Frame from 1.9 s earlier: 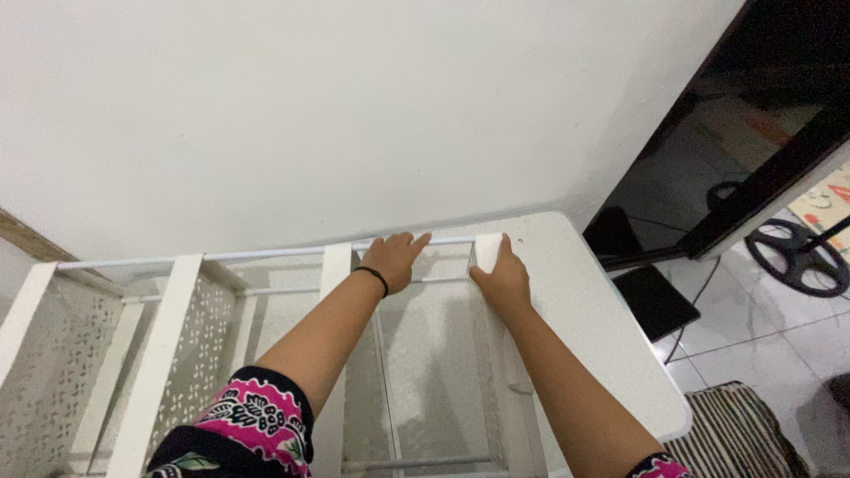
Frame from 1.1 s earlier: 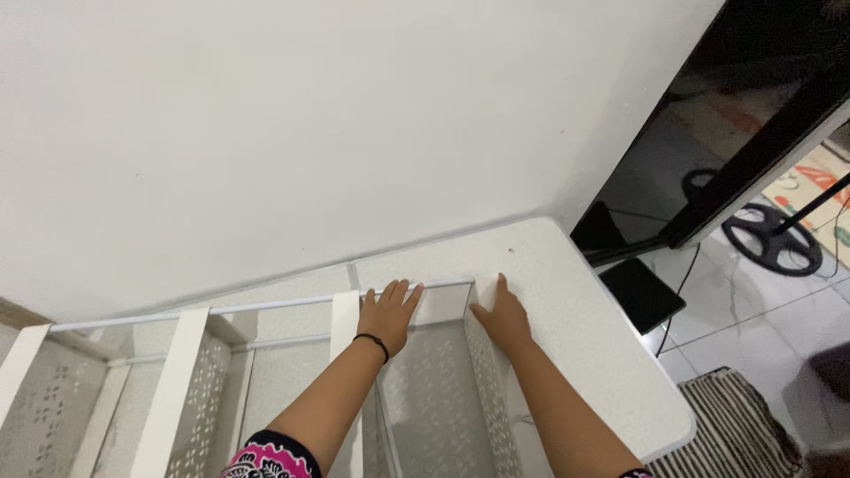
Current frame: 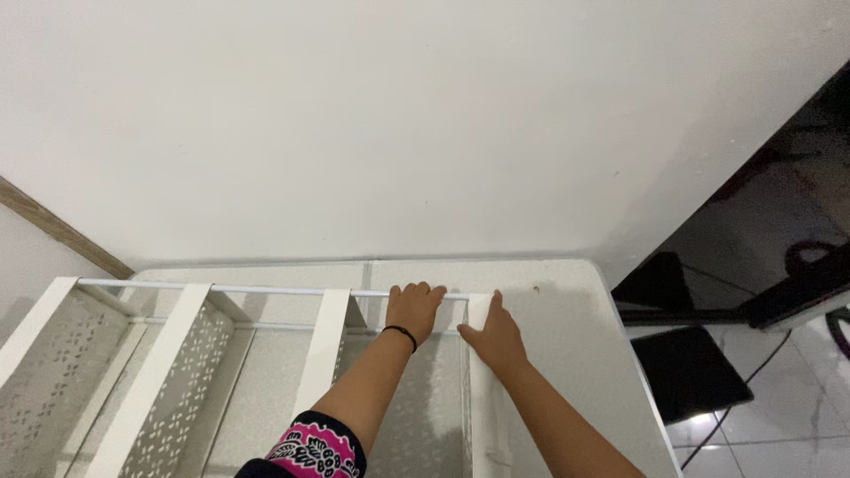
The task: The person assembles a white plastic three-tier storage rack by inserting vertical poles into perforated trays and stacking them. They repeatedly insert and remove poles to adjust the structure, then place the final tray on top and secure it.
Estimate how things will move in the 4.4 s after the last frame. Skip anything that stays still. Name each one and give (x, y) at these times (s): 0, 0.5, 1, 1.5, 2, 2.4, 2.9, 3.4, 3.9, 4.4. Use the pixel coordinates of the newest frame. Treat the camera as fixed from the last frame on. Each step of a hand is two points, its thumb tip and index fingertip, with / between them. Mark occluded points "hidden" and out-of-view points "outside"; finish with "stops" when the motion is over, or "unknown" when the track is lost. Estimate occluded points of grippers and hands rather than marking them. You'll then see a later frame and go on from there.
white tiered storage rack: (252, 392) (256, 395) (261, 383) (274, 378) (281, 368) (288, 366) (287, 370) (287, 373) (288, 381) (284, 382)
white perforated tray: (485, 405) (490, 404) (488, 404) (496, 393) (495, 384) (498, 384) (499, 387) (502, 390) (503, 386) (502, 381)
pale gray pole: (438, 333) (439, 333) (445, 330) (442, 327) (449, 323) (453, 322) (454, 323) (453, 323) (450, 324) (425, 307)
left hand: (428, 304)/(441, 294) (423, 307)/(443, 288) (424, 308)/(441, 277) (433, 299)/(436, 283) (458, 295)/(447, 298) (460, 300)/(451, 300) (460, 300)/(451, 301) (459, 302)/(449, 304) (453, 300)/(453, 288) outside
right hand: (460, 332)/(501, 296) (464, 325)/(504, 288) (461, 329)/(509, 291) (472, 333)/(497, 287) (477, 311)/(473, 291) (482, 315)/(472, 296) (484, 315)/(473, 296) (488, 317)/(481, 300) (475, 341)/(503, 280) (497, 457)/(512, 434)

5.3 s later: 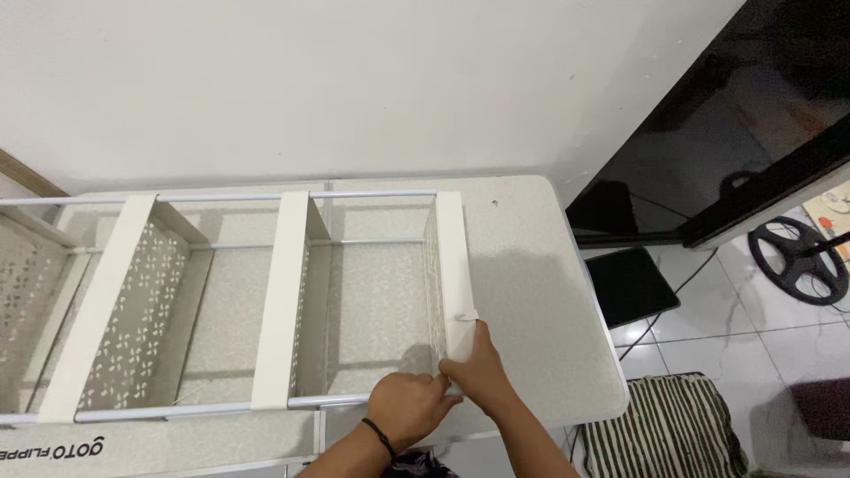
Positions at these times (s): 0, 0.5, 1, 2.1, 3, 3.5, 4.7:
white tiered storage rack: (219, 305) (225, 305) (227, 299) (200, 305) (156, 256) outside hidden
white perforated tray: (453, 285) (456, 285) (459, 281) (441, 311) (410, 249) outside hidden
pale gray pole: (379, 365) (378, 364) (379, 356) hidden hidden (284, 256) hidden
pale gray pole: (379, 242) (379, 239) (384, 231) (366, 249) (337, 229) hidden hidden
pale gray pole: (359, 398) (362, 398) (366, 394) hidden hidden (54, 254) hidden
left hand: (458, 400)/(440, 385) (464, 402)/(432, 399) (461, 401)/(431, 397) (380, 258)/(386, 254) (426, 252)/(412, 241) outside unknown
right hand: (446, 364)/(465, 322) (450, 362)/(468, 322) (453, 359)/(469, 321) (453, 285)/(447, 286) (443, 227)/(443, 235) outside unknown

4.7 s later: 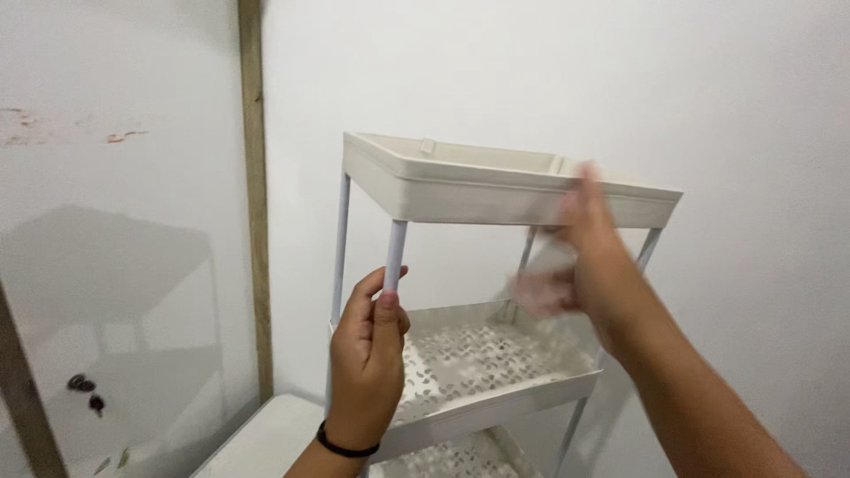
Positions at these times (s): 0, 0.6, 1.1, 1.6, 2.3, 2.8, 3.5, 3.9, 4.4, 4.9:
white tiered storage rack: (465, 392) (466, 392) (483, 392) (424, 398) (425, 400) (436, 386) outside stops
white perforated tray: (511, 186) (493, 201) (527, 175) (490, 192) (528, 176) (843, 94) outside outside outside outside
pale gray pole: (644, 255) (593, 347) (609, 341) (620, 339) (659, 314) (676, 293) (754, 292) stops
pale gray pole: (526, 255) (514, 275) (528, 261) (539, 276) (588, 279) (614, 261) (623, 302) stops
pale gray pole: (390, 285) (395, 291) (405, 295) (320, 278) (366, 252) (404, 238) (412, 233) stops
left hand: (393, 295)/(404, 272) (389, 307)/(391, 273) (399, 312)/(399, 277) (323, 283)/(328, 256) (641, 336)/(637, 369) (650, 322)/(653, 338) outside/(800, 355) (782, 359)/(767, 350) (768, 413)/(788, 421) outside
right hand: (580, 169)/(675, 140) (413, 221)/(379, 206) (409, 173)/(395, 162) (595, 252)/(605, 189) (649, 234)/(643, 197) outside outside outside outside outside

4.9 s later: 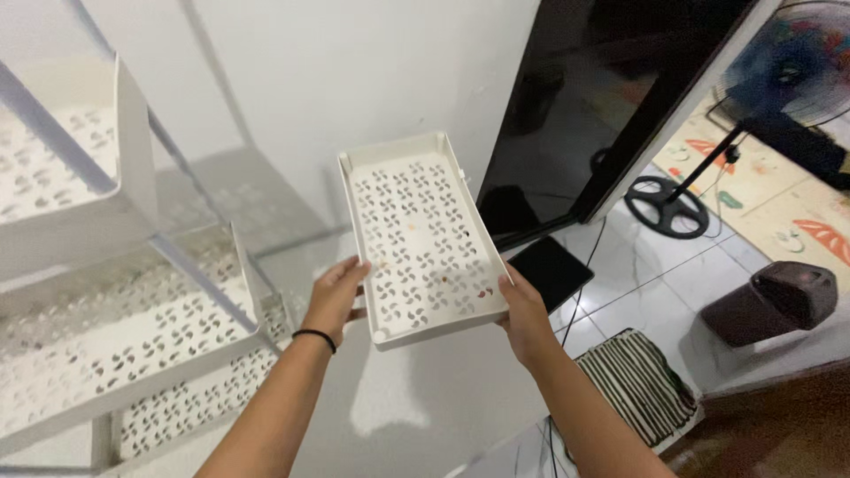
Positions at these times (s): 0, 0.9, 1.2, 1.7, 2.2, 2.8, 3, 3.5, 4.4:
white tiered storage rack: (120, 312) (120, 312) (120, 312) (120, 312) (102, 305) (101, 293) (95, 288) (48, 314) (93, 301)
white perforated tray: (418, 239) (430, 315) (431, 314) (385, 290) stops
pale gray pole: (40, 122) (40, 122) (40, 122) (40, 122) (166, 13) outside outside (261, 121) (404, 313)
left hand: (366, 265)/(361, 258) (413, 384)/(397, 347) (418, 382)/(393, 355) (206, 328)/(213, 320) (135, 229)/(211, 262) (158, 231)/(208, 266) (166, 229)/(214, 254) (169, 234)/(212, 252) (153, 242)/(156, 220)
right hand: (503, 277)/(492, 262) (487, 340)/(482, 326) (483, 331)/(488, 312) (248, 216)/(235, 198) (27, 20)/(49, 117) unknown

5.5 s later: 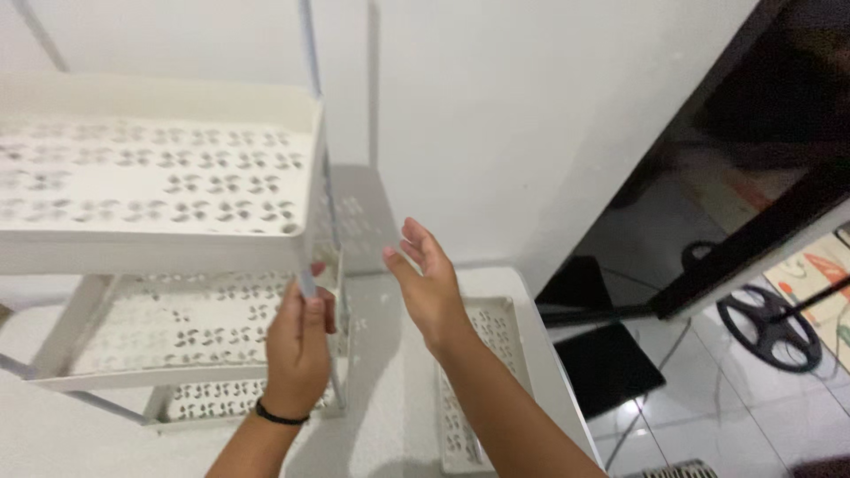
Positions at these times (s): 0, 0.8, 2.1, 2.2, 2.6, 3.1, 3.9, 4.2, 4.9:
white tiered storage rack: (173, 305) (186, 291) (237, 287) stops
pale gray pole: (308, 40) outside (401, 71) (431, 99) (521, 207) (552, 326) (496, 388) (502, 397) (502, 397)
left hand: (313, 299)/(323, 271) (323, 298)/(335, 291) (341, 347)/(332, 297) (337, 337)/(334, 313) (453, 337)/(468, 343) (530, 388)/(534, 401) (486, 456)/(480, 458) (476, 439)/(474, 437) (258, 256)/(255, 197)
right hand: (388, 250)/(409, 222) (311, 85)/(332, 60) (384, 145)/(396, 131) (412, 163)/(418, 150) (499, 257)/(496, 242) (541, 349)/(536, 347) (499, 417)/(507, 407) (494, 386)/(503, 377) (355, 216)/(407, 126)

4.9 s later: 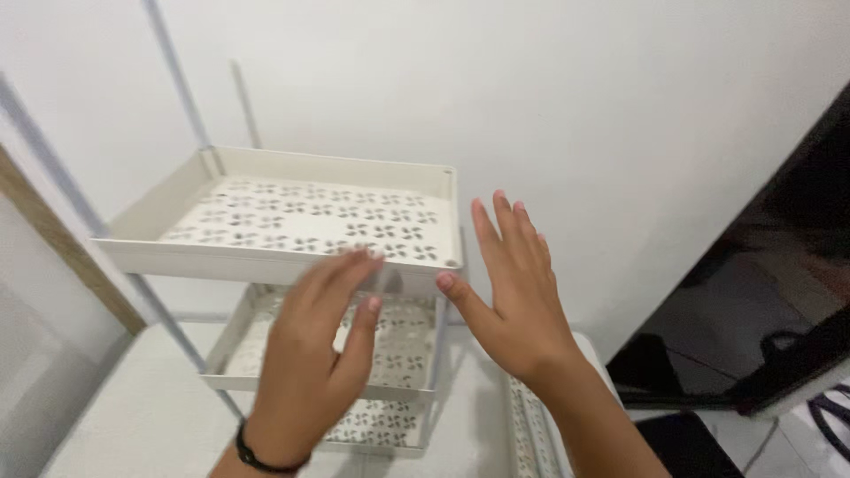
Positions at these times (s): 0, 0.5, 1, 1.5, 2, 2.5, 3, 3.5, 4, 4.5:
white tiered storage rack: (299, 325) (299, 325) (299, 325) (340, 312) (335, 319) (318, 343) stops
pale gray pole: (46, 153) (46, 153) (46, 153) outside outside outside (447, 253) (678, 360) (632, 407) (588, 427)
left hand: (372, 303)/(371, 258) (174, 206)/(172, 164) (28, 230)/(27, 188) (143, 270)/(140, 249) (153, 275)/(148, 254) (118, 232)/(159, 216) (439, 327)/(446, 305) (620, 429)/(614, 410) (598, 463)/(591, 454) outside
right hand: (441, 275)/(481, 204) (231, 252)/(289, 185) (105, 243)/(170, 184) (104, 207)/(111, 197) outside (133, 181)/(151, 171) (451, 277)/(448, 266) (631, 382)/(616, 365) (601, 429)/(590, 429) (572, 471)/outside

